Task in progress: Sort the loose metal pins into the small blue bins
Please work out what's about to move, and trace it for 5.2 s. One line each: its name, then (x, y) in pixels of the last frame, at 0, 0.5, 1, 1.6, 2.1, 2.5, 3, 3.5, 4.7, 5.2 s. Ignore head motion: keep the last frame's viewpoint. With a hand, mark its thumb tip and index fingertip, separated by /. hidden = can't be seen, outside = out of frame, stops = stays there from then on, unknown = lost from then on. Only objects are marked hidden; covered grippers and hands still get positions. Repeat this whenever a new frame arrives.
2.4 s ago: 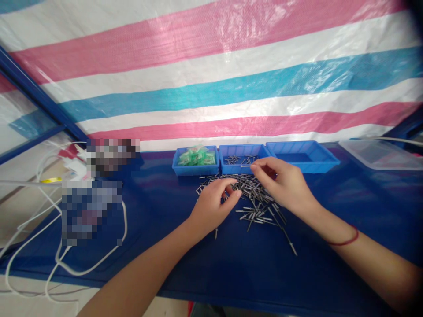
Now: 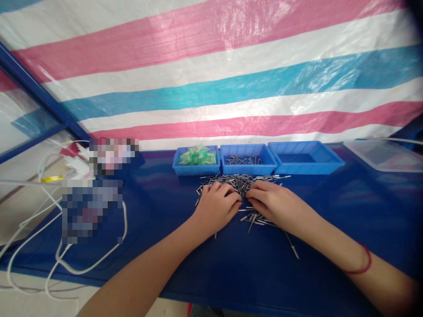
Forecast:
left hand: (242, 204)/(240, 203) (238, 201)/(242, 192) (240, 202)/(240, 198) (235, 200)/(240, 196) (238, 200)/(237, 199) (235, 196)/(239, 192) (227, 192)/(232, 191) (231, 197)/(236, 196) (239, 190)/(240, 188) (240, 191)/(244, 192)
right hand: (251, 198)/(249, 202) (249, 199)/(240, 190) (245, 199)/(244, 199) (245, 199)/(243, 200) (245, 200)/(242, 200) (247, 197)/(242, 196) (258, 195)/(255, 196) (248, 197)/(253, 201) (242, 191)/(242, 195) (248, 191)/(248, 192)

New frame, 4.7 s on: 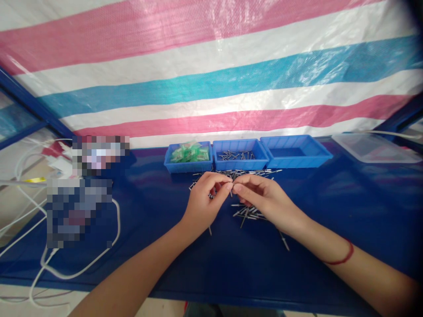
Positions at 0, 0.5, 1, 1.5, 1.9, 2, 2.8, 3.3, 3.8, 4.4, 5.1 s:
small metal pin: hidden hidden hidden hidden hidden hidden (235, 186) (232, 184) (233, 184) (238, 150) hidden
left hand: (230, 186)/(232, 184) (231, 188)/(236, 188) (218, 183)/(222, 179) (222, 191)/(228, 192) (224, 194)/(230, 193) (224, 194)/(230, 194) (234, 192)/(234, 185) (230, 188)/(231, 187) (229, 187)/(231, 187) (224, 183)/(226, 169) (252, 200)/(255, 199)
right hand: (233, 188)/(233, 191) (239, 188)/(239, 188) (245, 151)/(241, 145) (245, 193)/(249, 197) (242, 190)/(245, 194) (242, 190)/(245, 194) (236, 188)/(235, 192) (233, 187)/(230, 198) (236, 191)/(237, 186) (241, 149)/(242, 146) (259, 178)/(252, 180)

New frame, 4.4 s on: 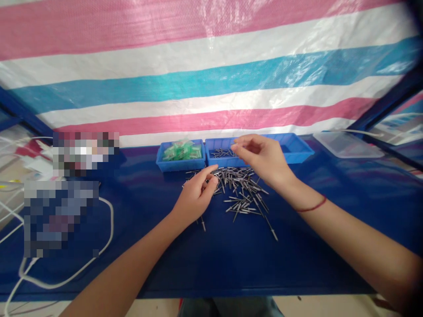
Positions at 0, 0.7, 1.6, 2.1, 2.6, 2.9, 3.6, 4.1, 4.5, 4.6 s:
small metal pin: hidden hidden (230, 178) (230, 182) (228, 167) (228, 145) hidden hidden hidden hidden
left hand: (217, 181)/(219, 166) (244, 195)/(246, 195) (231, 182)/(231, 184) (232, 189)/(230, 190) (218, 174)/(216, 171) (207, 168)/(208, 164) (215, 202)/(208, 201) (208, 191)/(204, 196) (223, 185)/(221, 190) (227, 186)/(227, 188)
right hand: (232, 147)/(233, 144) (250, 175)/(243, 177) (233, 180)/(231, 184) (234, 182)/(230, 181) (235, 170)/(233, 178) (234, 147)/(235, 153) (242, 173)/(238, 175) (238, 180)/(235, 185) (229, 184)/(228, 188) (230, 182)/(229, 187)

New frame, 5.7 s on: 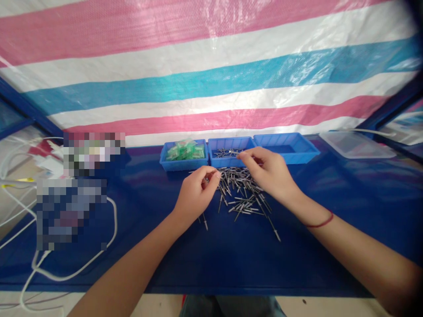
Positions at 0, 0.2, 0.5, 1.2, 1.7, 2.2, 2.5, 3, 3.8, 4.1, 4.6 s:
small metal pin: hidden hidden hidden (226, 182) (228, 179) (230, 180) (228, 172) hidden hidden hidden hidden
left hand: (219, 177)/(219, 179) (218, 179)/(220, 181) (216, 188)/(215, 190) (224, 184)/(227, 184) (225, 180)/(225, 179) (227, 182)/(229, 182) (224, 179)/(227, 176) (213, 179)/(217, 177) (225, 185)/(220, 184) (225, 179)/(226, 178) (225, 181)/(222, 173)
right hand: (240, 155)/(238, 163) (240, 139)/(240, 149) (247, 161)/(243, 163) (228, 187)/(222, 189) (229, 182)/(227, 189) (235, 185)/(234, 183) (234, 172)/(236, 174) (236, 154)/(237, 147) (234, 177)/(230, 168) (230, 180)/(227, 181) (228, 179)/(229, 193)

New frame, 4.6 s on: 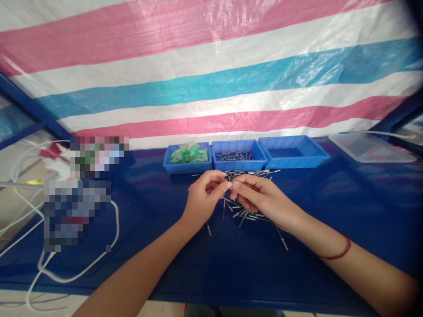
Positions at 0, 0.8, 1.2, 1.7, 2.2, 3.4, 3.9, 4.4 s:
small metal pin: (231, 182) (232, 181) (234, 184) (236, 152) hidden hidden hidden hidden
left hand: (229, 185)/(226, 177) (229, 184)/(231, 184) (231, 187)/(234, 185) (218, 177)/(221, 170) (242, 192)/(246, 192) (254, 195)/(254, 188) (214, 236)/(206, 185) (243, 217)/(229, 178)
right hand: (232, 183)/(233, 197) (233, 184)/(231, 191) (237, 188)/(235, 184) (239, 153)/(239, 148) (257, 163)/(256, 154) (265, 169)/(260, 164) (262, 238)/(255, 186) (257, 199)/(255, 192)

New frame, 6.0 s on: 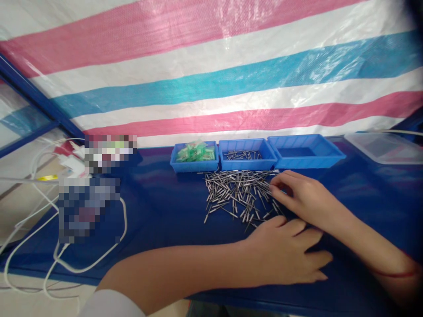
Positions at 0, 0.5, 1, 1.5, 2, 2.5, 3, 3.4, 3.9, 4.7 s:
small metal pin: hidden hidden (240, 174) (243, 178) (245, 178) (249, 157) hidden hidden hidden hidden
left hand: (329, 277)/(323, 262) (299, 229)/(293, 233) (240, 177)/(239, 177) (242, 183)/(243, 180) (240, 182)/(240, 177) (231, 176)/(234, 171) (233, 187)/(239, 186) (234, 189)/(239, 188) (250, 195)/(249, 188) (247, 189)/(247, 187)
right hand: (271, 188)/(272, 191) (275, 182)/(275, 184) (238, 179)/(238, 183) (244, 180)/(241, 190) (249, 182)/(250, 177) (251, 160)/(254, 160) (256, 190)/(256, 194) (257, 194)/(259, 200) (254, 188)/(256, 194) (249, 189)/(246, 190)

